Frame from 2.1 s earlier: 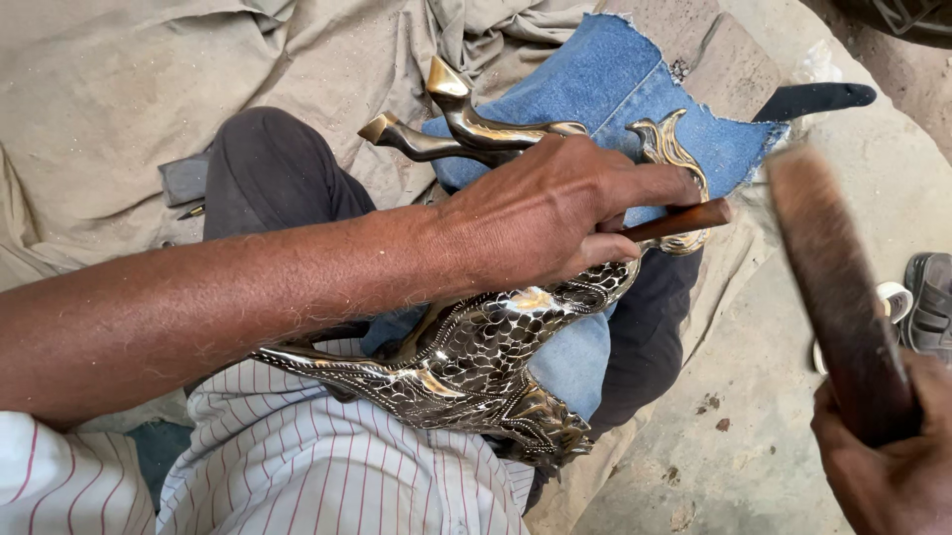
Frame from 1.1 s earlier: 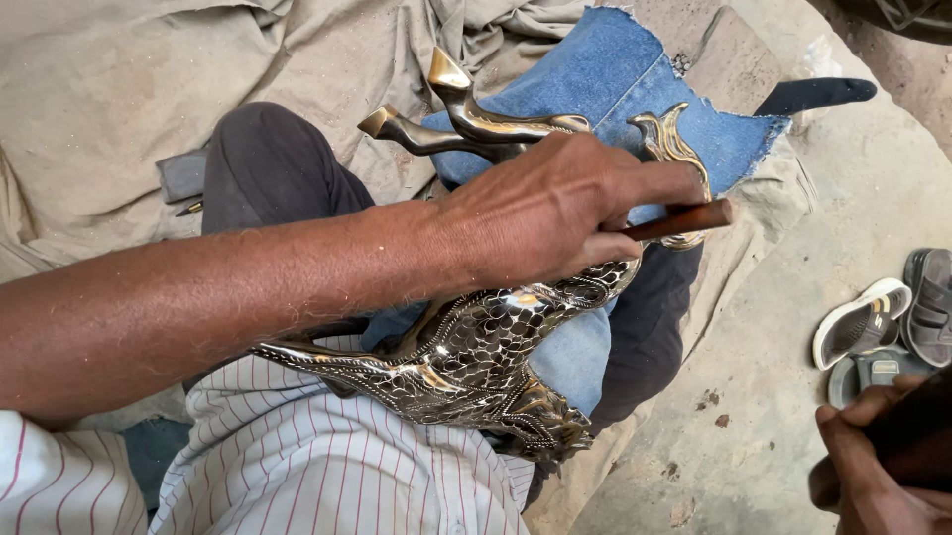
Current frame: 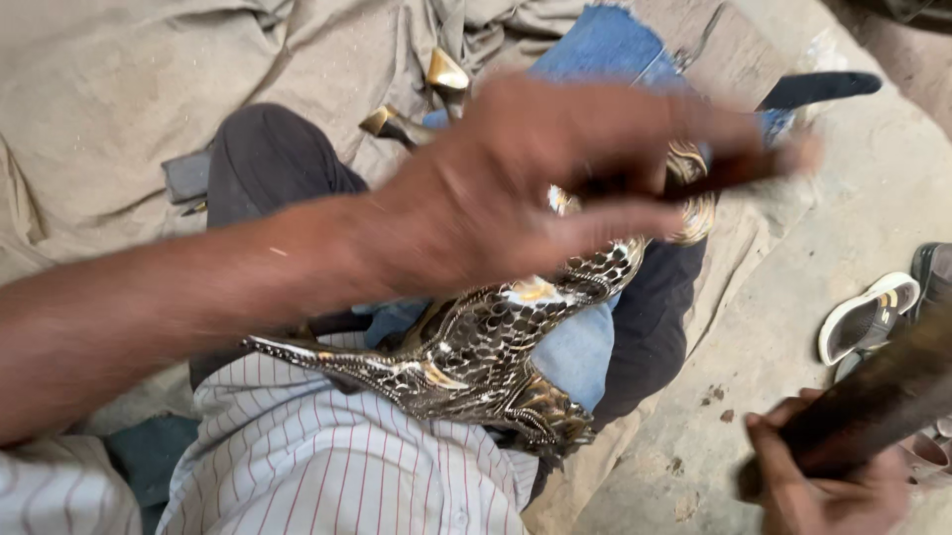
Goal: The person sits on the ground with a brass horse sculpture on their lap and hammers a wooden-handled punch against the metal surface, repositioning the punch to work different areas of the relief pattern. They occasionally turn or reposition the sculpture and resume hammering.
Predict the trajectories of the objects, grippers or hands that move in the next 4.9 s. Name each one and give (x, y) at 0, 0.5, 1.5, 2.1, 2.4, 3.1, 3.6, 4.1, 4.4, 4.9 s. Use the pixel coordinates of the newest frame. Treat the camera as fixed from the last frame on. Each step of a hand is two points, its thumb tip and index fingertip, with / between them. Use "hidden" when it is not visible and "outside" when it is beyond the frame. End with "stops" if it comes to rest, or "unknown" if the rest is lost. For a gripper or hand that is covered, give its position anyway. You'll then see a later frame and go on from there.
wooden-handled metal punch: (714, 177) (636, 191) (630, 178) (626, 179) (628, 177) (628, 183) (629, 181) (631, 188) (637, 199) (639, 200)
flat wooden mallet stick: (870, 404) (691, 383) (794, 241) (851, 215) (856, 220) (813, 252) (760, 245) (798, 268) (786, 272) (885, 287)
left hand: (657, 228)/(721, 155) (604, 231)/(672, 161) (600, 220)/(654, 144) (600, 219)/(653, 147) (598, 220)/(659, 147) (607, 223)/(662, 159) (607, 217)/(664, 159) (619, 219)/(668, 165) (613, 227)/(674, 175) (621, 227)/(679, 171)
right hand: (751, 421)/(789, 404) (640, 432)/(656, 404) (757, 341)/(779, 344) (772, 331)/(775, 317) (772, 326)/(799, 306) (775, 347)/(807, 299) (765, 343)/(794, 310) (763, 347)/(798, 326) (766, 378)/(805, 335) (796, 371)/(822, 363)

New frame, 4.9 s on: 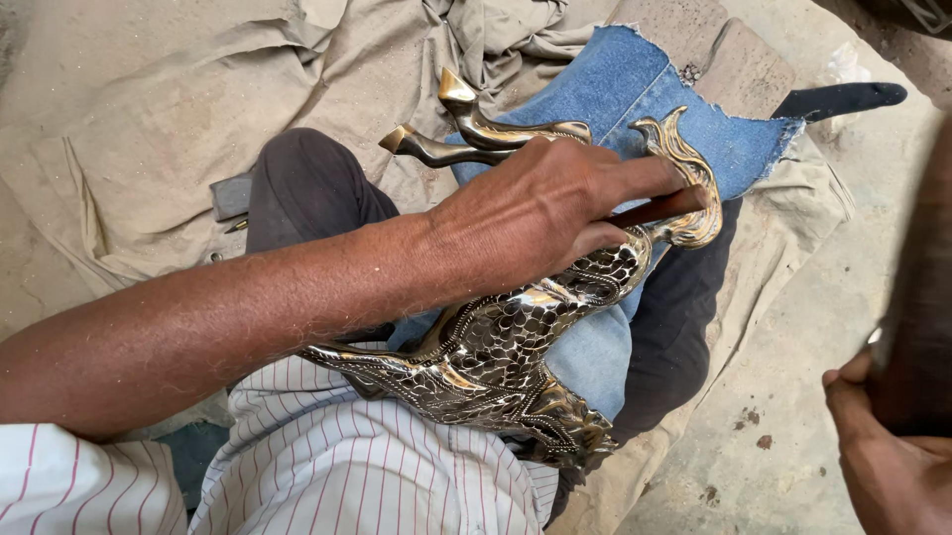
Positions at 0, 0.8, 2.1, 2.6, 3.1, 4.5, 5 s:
wooden-handled metal punch: (650, 211) (660, 218) (284, 191) (289, 182) (295, 173) (480, 263) (483, 259)
flat wooden mallet stick: (919, 297) (809, 296) (677, 467) (671, 493) (669, 441) (725, 467) (676, 440)
engraved brass horse sculpture: (518, 324) (518, 324) (532, 316) (514, 338) (510, 277) (594, 313) (571, 313)
left hand: (634, 238)/(687, 182) (637, 249)/(695, 186) (294, 217)/(295, 172) (280, 277)/(316, 232) (297, 189)/(326, 150) (464, 297)/(506, 246) (465, 299)/(491, 258)
right hand: (830, 387)/(857, 378) (794, 384)/(827, 362) (600, 464)/(632, 443) (580, 467)/(608, 461) (578, 411)/(607, 410) (654, 442)/(703, 451) (646, 417)/(687, 428)

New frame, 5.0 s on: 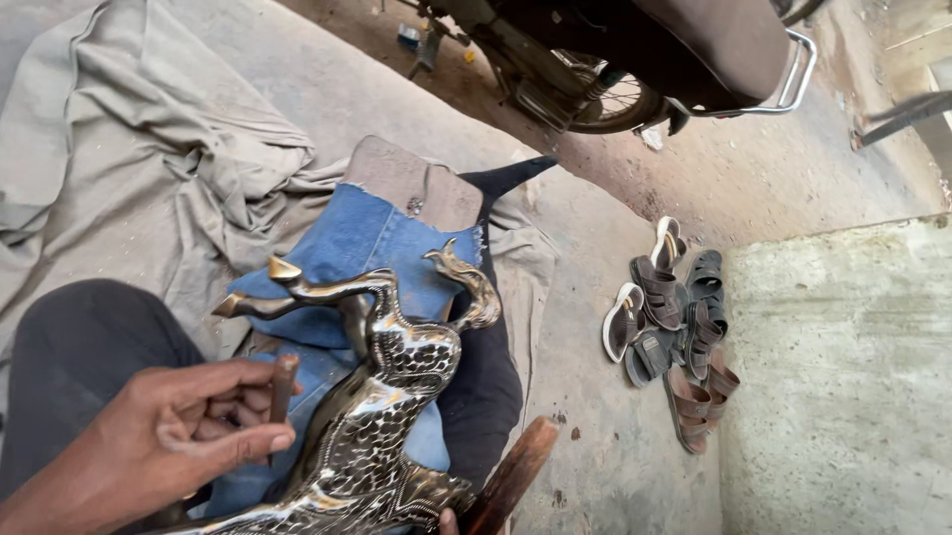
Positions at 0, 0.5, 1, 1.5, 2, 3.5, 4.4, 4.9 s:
wooden-handled metal punch: (280, 398) (385, 375) (377, 354) (404, 326) (456, 310) (470, 322) stops
flat wooden mallet stick: (510, 479) (492, 464) (531, 491) (514, 467) (588, 446) (610, 378) (612, 386) (602, 359)
left hand: (270, 447)/(289, 392) (379, 413)/(403, 356) (369, 385)/(389, 336) (398, 363)/(419, 310) (439, 340)/(471, 294) (453, 351)/(471, 313) stops
right hand: (482, 471)/(516, 462) (471, 471)/(500, 467) (476, 507)/(497, 497) (470, 509)/(479, 489) (519, 507)/(536, 455) (573, 427)/(586, 399) (562, 419)/(580, 385) (560, 430)/(572, 399)

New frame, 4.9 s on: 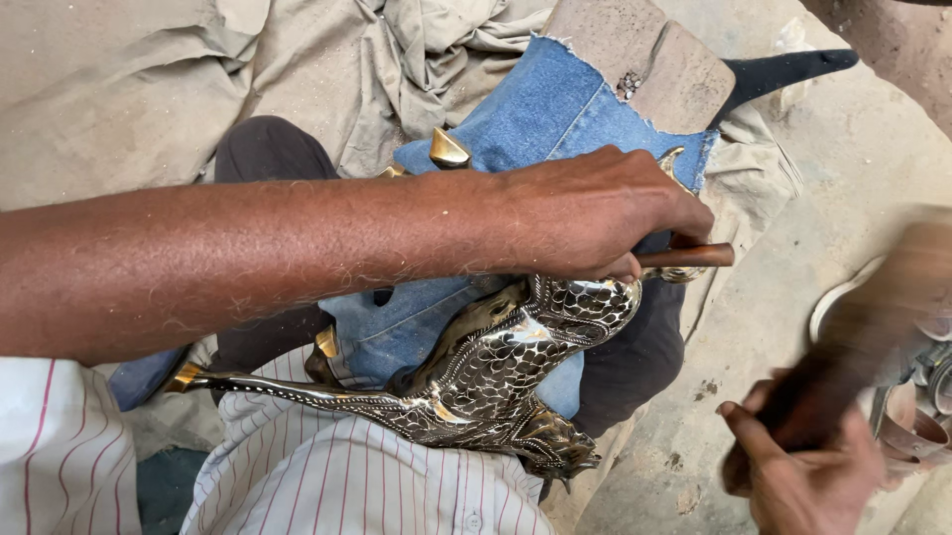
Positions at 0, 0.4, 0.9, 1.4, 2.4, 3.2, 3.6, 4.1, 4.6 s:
wooden-handled metal punch: (678, 257) (676, 261) (686, 273) (689, 225) hidden hidden hidden (615, 259) (696, 287)
flat wooden mallet stick: (845, 354) (764, 336) (776, 348) (873, 421) (777, 532) (745, 485) (739, 500) (712, 500) (713, 399)
left hand: (638, 279)/(682, 244) (633, 286)/(672, 250) (641, 296)/(700, 261) (654, 259)/(712, 196) (690, 525)/(718, 487) outside (450, 435)/(505, 423) (591, 303)/(611, 268) (661, 317)/(728, 272)
right hand: (735, 412)/(770, 385) (711, 412)/(744, 388) (704, 422)/(739, 401) (760, 419)/(822, 394) (658, 470)/(655, 420) (631, 392)/(653, 395) (627, 396)/(651, 400) (608, 401)/(640, 408) (652, 392)/(675, 373)

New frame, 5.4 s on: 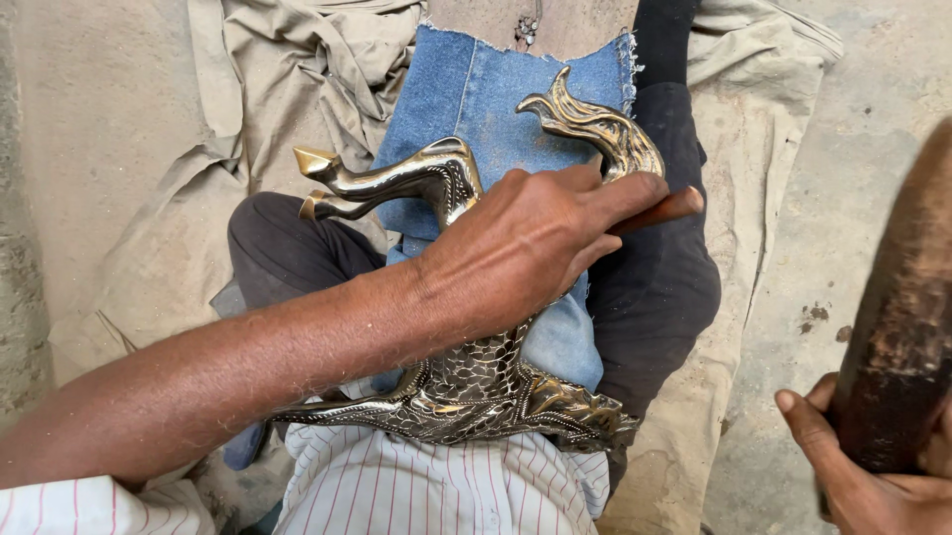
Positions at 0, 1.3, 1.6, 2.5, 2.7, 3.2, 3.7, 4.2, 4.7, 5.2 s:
wooden-handled metal punch: (649, 214) (626, 216) (631, 219) (482, 265) (482, 180) (563, 233) (581, 237) (577, 246) stops
flat wooden mallet stick: (901, 312) (870, 260) (950, 332) (696, 291) (708, 301) (829, 421) (918, 417) (923, 355) (906, 367) (810, 295)
engraved brass horse sculpture: (479, 345) (479, 345) (479, 345) (517, 326) (506, 326) (452, 342) stops
left hand: (615, 250)/(654, 188) (602, 255)/(635, 188) (612, 257)/(652, 190) (476, 329)/(488, 259) (486, 234)/(496, 151) (541, 270)/(584, 210) (556, 268)/(597, 192) (551, 276)/(593, 224) (551, 270)/(597, 211) (551, 280)/(590, 215)
right hand: (787, 408)/(818, 394) (834, 378)/(872, 332) (827, 386)/(859, 354) (639, 349)/(672, 336) (644, 354)/(672, 342) (735, 426)/(784, 385) (776, 399)/(810, 401) (794, 359)/(845, 339) (789, 349)/(831, 348) (785, 364)/(825, 341)

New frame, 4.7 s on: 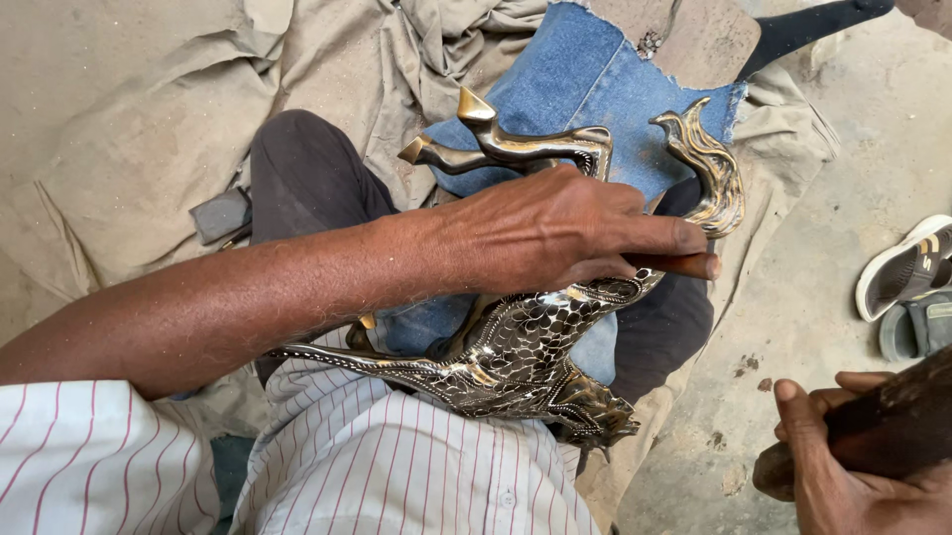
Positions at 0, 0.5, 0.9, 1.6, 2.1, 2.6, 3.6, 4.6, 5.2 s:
wooden-handled metal punch: (666, 263) (667, 261) (667, 263) (668, 264) (681, 265) (699, 263) (691, 270) (685, 283) (689, 282)
flat wooden mallet stick: (875, 427) (810, 353) (918, 400) (810, 353) (881, 372) (865, 450) (857, 418) (816, 428) (818, 485)
left hand: (632, 278)/(717, 241) (629, 288)/(705, 241) (626, 288)/(698, 243) (633, 294)/(709, 248) (638, 288)/(708, 254) (662, 287)/(735, 254) (646, 294)/(719, 267) (640, 293)/(701, 277) (643, 284)/(689, 273)
right hand: (782, 393)/(816, 399) (772, 405)/(812, 393) (770, 402)/(817, 393) (764, 392)/(807, 377) (767, 398)/(811, 390) (785, 417)/(832, 411) (694, 444)/(730, 444) (679, 432)/(709, 433) (713, 431)/(731, 441)

